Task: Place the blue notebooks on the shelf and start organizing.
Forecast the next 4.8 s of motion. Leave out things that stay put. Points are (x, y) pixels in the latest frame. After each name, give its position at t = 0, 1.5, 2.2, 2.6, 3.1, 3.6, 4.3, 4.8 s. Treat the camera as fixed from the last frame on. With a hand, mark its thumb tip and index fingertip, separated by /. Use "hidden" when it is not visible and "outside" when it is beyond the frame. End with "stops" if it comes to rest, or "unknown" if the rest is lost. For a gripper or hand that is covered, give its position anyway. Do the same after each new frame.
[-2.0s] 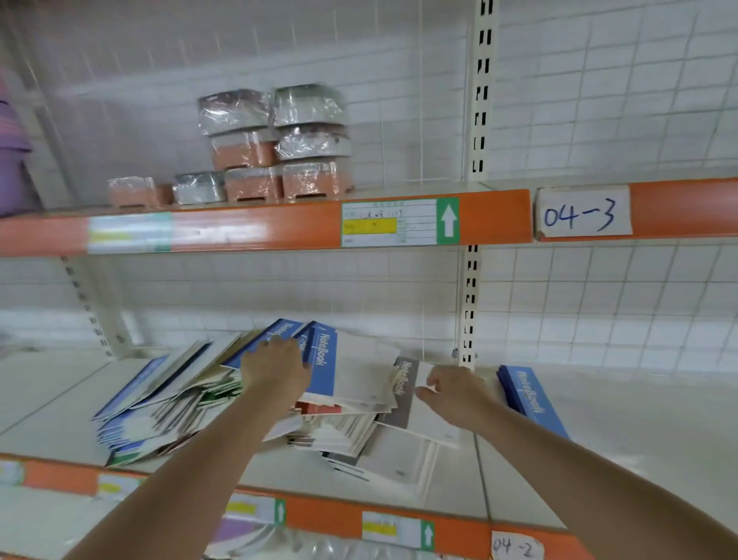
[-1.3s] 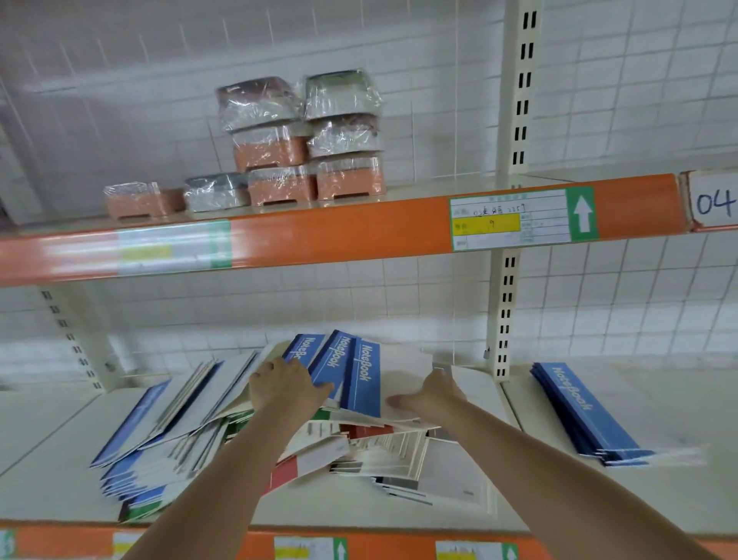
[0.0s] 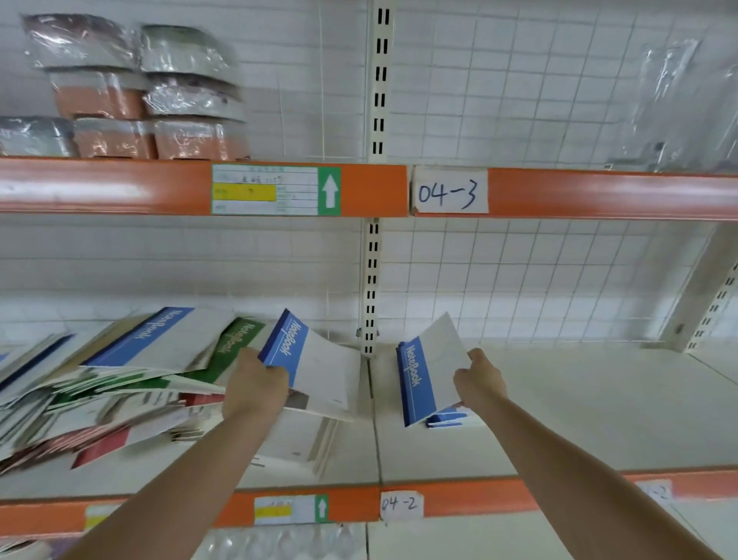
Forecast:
blue and white notebook: (311, 364) (451, 374) (448, 374) (449, 376) (439, 371) stops
blue and white notebook: (161, 338) (161, 338) (161, 338) (161, 338) (161, 338) (161, 338) (185, 336) (252, 328)
left hand: (267, 375)/(265, 366) (431, 383)/(412, 388) (437, 392)/(425, 392) (428, 390)/(422, 387) (311, 339)/(301, 346) (95, 342)/(81, 339) (82, 378)/(84, 372) (74, 388)/(87, 374)
right hand: (468, 377)/(461, 359) (501, 371)/(499, 362) (485, 379)/(484, 379) (488, 383)/(484, 380) (418, 358)/(415, 355) (207, 348)/(233, 360) (201, 353)/(204, 355) (266, 329)/(275, 326)

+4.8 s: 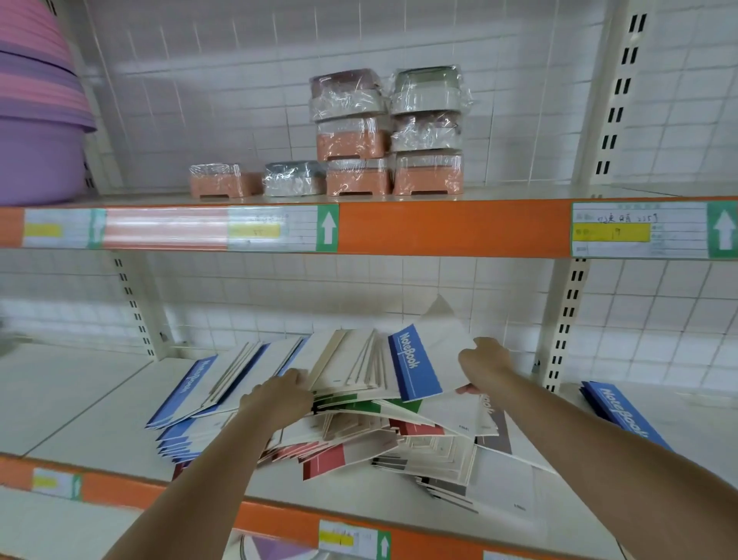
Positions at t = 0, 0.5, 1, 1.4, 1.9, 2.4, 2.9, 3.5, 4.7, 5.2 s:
blue and white notebook: (432, 354) (475, 379) (527, 384) (695, 437) (685, 431) hidden hidden hidden hidden hidden
blue and white notebook: hidden hidden (415, 361) (608, 412) (693, 415) outside outside outside hidden hidden
left hand: (300, 401)/(303, 387) (288, 395)/(290, 392) (359, 397)/(387, 379) (516, 446)/(540, 417) (606, 445)/(612, 423) (694, 465)/(722, 418) (731, 499)/(665, 420) (699, 497)/(664, 438) (162, 422)/(180, 392) (185, 419)/(195, 394)
right hand: (463, 359)/(465, 356) (513, 392)/(513, 388) (572, 395)/(567, 375) outside outside outside outside outside (278, 376)/(278, 354) (223, 393)/(232, 385)

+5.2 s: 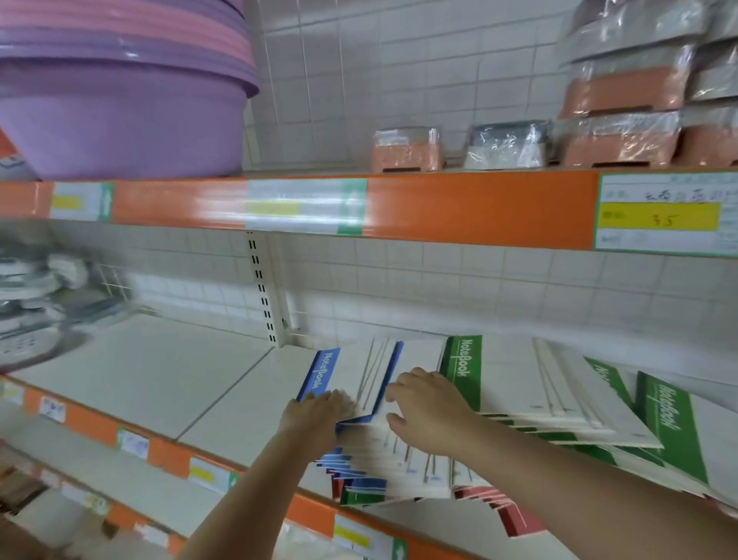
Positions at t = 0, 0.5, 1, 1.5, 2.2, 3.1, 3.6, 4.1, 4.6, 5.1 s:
blue and white notebook: (334, 376) (324, 385) (277, 389) (305, 412) outside outside outside hidden hidden hidden
blue and white notebook: hidden (330, 356) (326, 384) (344, 404) outside outside outside outside outside outside
left hand: (333, 425)/(338, 395) (315, 407)/(315, 408) (248, 456)/(264, 435) (252, 473)/(273, 438) outside outside outside outside outside (697, 510)/(650, 464)
right hand: (389, 406)/(391, 395) (362, 396)/(364, 387) (332, 414)/(334, 407) (362, 417)/(349, 412) outside outside outside outside outside outside

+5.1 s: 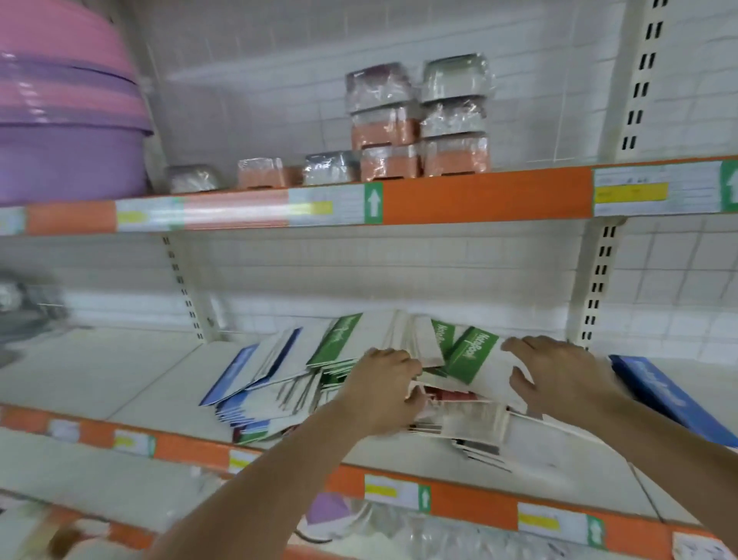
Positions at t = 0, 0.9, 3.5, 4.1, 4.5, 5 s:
blue and white notebook: (240, 372) (241, 361) (511, 336) (675, 393) (684, 390) hidden
blue and white notebook: hidden hidden (644, 386) outside outside (711, 396)
left hand: (418, 386)/(415, 370) (218, 407)/(244, 370) (475, 346)/(490, 334) (701, 428)/(714, 392) outside/(722, 425) (601, 400)/(580, 418)
right hand: (522, 386)/(514, 356) (278, 391)/(284, 386) outside/(699, 403) outside outside outside

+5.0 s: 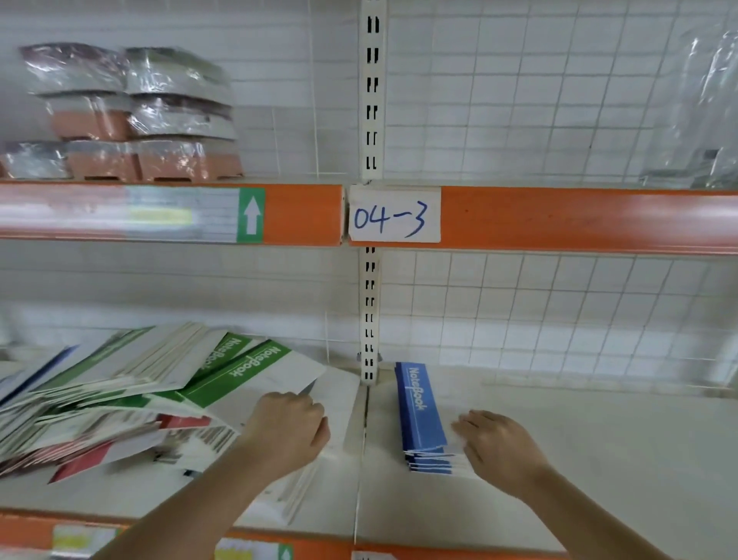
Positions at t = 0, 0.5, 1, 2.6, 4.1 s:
blue and white notebook: (444, 406) (395, 409) stops
blue and white notebook: hidden outside outside outside (152, 361)
blue and white notebook: hidden (42, 373) (42, 373) (17, 380) (196, 426)
left hand: (321, 420)/(298, 441) (182, 406)/(155, 428) outside outside (74, 393)/(124, 349)
right hand: (476, 455)/(461, 448) (400, 415)/(409, 417) (101, 366)/(117, 369) (24, 395)/(27, 395) (243, 428)/(225, 418)

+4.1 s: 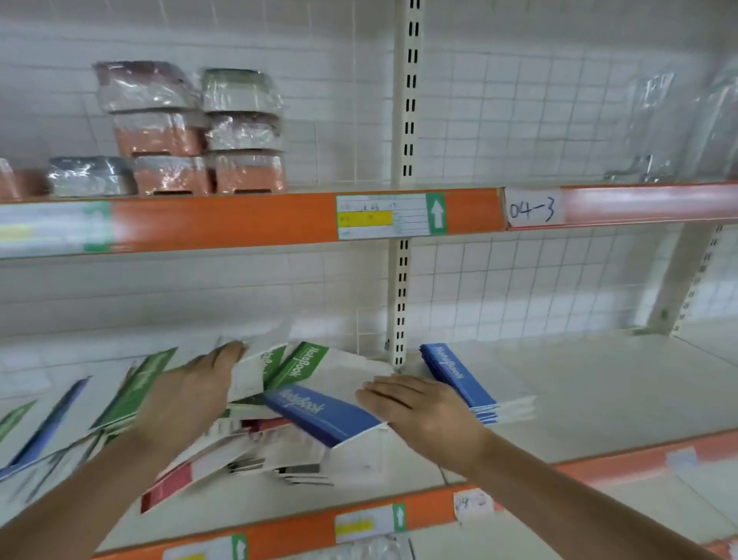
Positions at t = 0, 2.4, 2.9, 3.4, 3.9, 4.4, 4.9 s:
blue and white notebook: (75, 413) (75, 413) (75, 413) (64, 415) (32, 409) (54, 372) (215, 355)
blue and white notebook: hidden hidden hidden hidden (19, 447) (29, 422) (29, 385)
left hand: (181, 408)/(221, 357) (166, 427)/(158, 437) outside outside outside (18, 464)/(34, 439) outside
right hand: (384, 399)/(359, 396) (383, 365)/(384, 359) (82, 426)/(81, 418) (76, 431)/(75, 419) (62, 411)/(51, 416) (114, 381)/(62, 358) (272, 371)/(231, 346)

